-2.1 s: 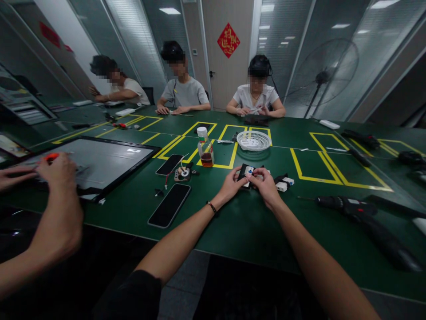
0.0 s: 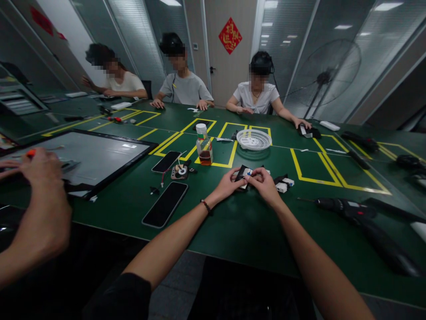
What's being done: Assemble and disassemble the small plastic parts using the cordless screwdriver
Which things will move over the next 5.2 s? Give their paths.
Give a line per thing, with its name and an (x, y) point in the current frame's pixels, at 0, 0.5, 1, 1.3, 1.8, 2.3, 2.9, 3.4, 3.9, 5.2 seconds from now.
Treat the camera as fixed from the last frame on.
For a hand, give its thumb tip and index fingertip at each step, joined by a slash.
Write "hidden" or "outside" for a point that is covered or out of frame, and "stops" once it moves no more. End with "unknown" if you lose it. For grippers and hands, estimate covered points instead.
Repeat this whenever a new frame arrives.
small black and white plastic assembly: (244, 174) (242, 173) (243, 173) (242, 172) (234, 169) stops
black cordless screwdriver: (363, 221) (363, 221) (369, 226) (377, 207) (311, 183) (310, 189) (302, 194) stops
left hand: (247, 181)/(245, 169) (245, 176)/(242, 168) (246, 177)/(242, 168) (246, 176)/(242, 167) (240, 174)/(234, 162) (238, 175)/(232, 164) (238, 172)/(232, 163) (239, 173)/(233, 163) (239, 175)/(231, 163) (237, 170)/(231, 162)

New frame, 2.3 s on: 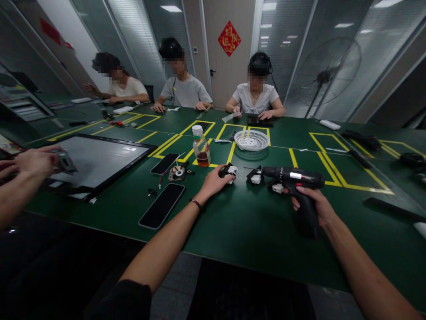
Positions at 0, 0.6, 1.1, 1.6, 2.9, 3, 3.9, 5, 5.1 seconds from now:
black cordless screwdriver: (301, 189) (292, 195) (293, 193) (293, 195) (294, 194) (294, 195) (290, 195) stops
right hand: (298, 188)/(290, 186) (289, 193)/(283, 191) (289, 193)/(283, 191) (289, 194)/(279, 194) (290, 191)/(282, 196) (291, 192)/(281, 196) (287, 194)/(280, 197) stops

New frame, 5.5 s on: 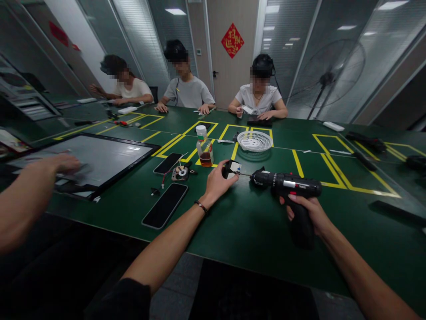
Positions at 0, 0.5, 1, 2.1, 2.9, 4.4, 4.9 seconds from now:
black cordless screwdriver: (296, 196) (297, 197) (299, 199) (326, 218) (333, 217) (332, 221) (332, 221)
left hand: (237, 176)/(229, 161) (237, 177)/(230, 163) (233, 182)/(230, 164) (233, 174)/(227, 165) (233, 168)/(231, 167) stops
right hand: (292, 196)/(285, 200) (291, 196)/(285, 202) (292, 198)/(285, 202) (326, 217)/(324, 225) (314, 211)/(318, 207) (236, 189)/(236, 187) (238, 188)/(236, 188)

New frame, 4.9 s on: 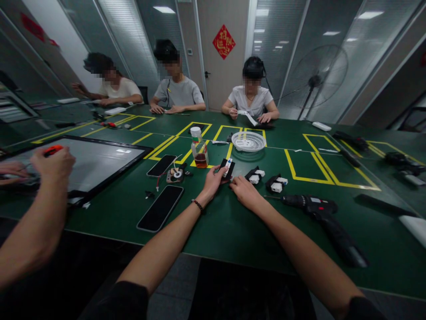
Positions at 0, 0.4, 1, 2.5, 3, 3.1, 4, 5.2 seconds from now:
left hand: (227, 167)/(224, 165) (226, 167)/(224, 165) (236, 174)/(229, 163) (235, 172)/(231, 168) (236, 173)/(231, 167) (236, 173)/(230, 167) (236, 175)/(233, 165) (229, 169)/(229, 164)
right hand: (233, 188)/(231, 187) (230, 189)/(230, 190) (242, 173)/(241, 169) (244, 175)/(237, 168) (244, 176)/(236, 167) (243, 177)/(235, 168) (241, 179)/(241, 170) (240, 182)/(238, 183)

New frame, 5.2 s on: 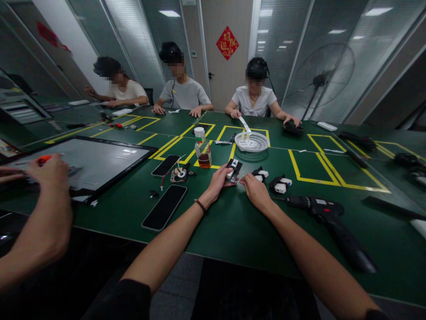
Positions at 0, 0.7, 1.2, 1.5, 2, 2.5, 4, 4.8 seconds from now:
left hand: (232, 169)/(233, 164) (239, 175)/(236, 166) (239, 175)/(236, 165) (239, 175)/(237, 165) (240, 177)/(238, 165) (240, 175)/(239, 167) (225, 166)/(236, 169) (229, 168)/(237, 171)
right hand: (244, 182)/(242, 183) (249, 175)/(245, 176) (247, 176)/(245, 176) (245, 176)/(246, 176) (245, 177)/(247, 176) (247, 175)/(247, 175) (247, 188)/(242, 190) (242, 190)/(242, 190)

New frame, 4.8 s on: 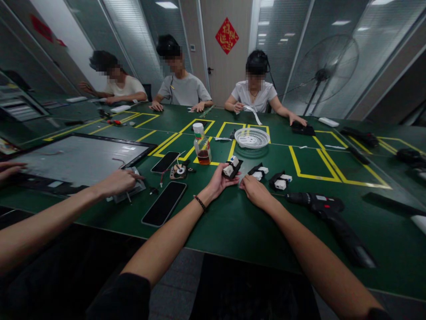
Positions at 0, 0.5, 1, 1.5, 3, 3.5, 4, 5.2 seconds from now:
left hand: (228, 165)/(237, 167) (238, 170)/(238, 163) (240, 174)/(239, 165) (242, 176)/(241, 166) (238, 170)/(237, 161) stops
right hand: (242, 186)/(242, 187) (250, 169)/(248, 167) (248, 172)/(245, 171) (246, 173)/(242, 173) (247, 171)/(248, 170) (245, 173)/(244, 177) (245, 174)/(245, 177) (245, 174)/(246, 174)

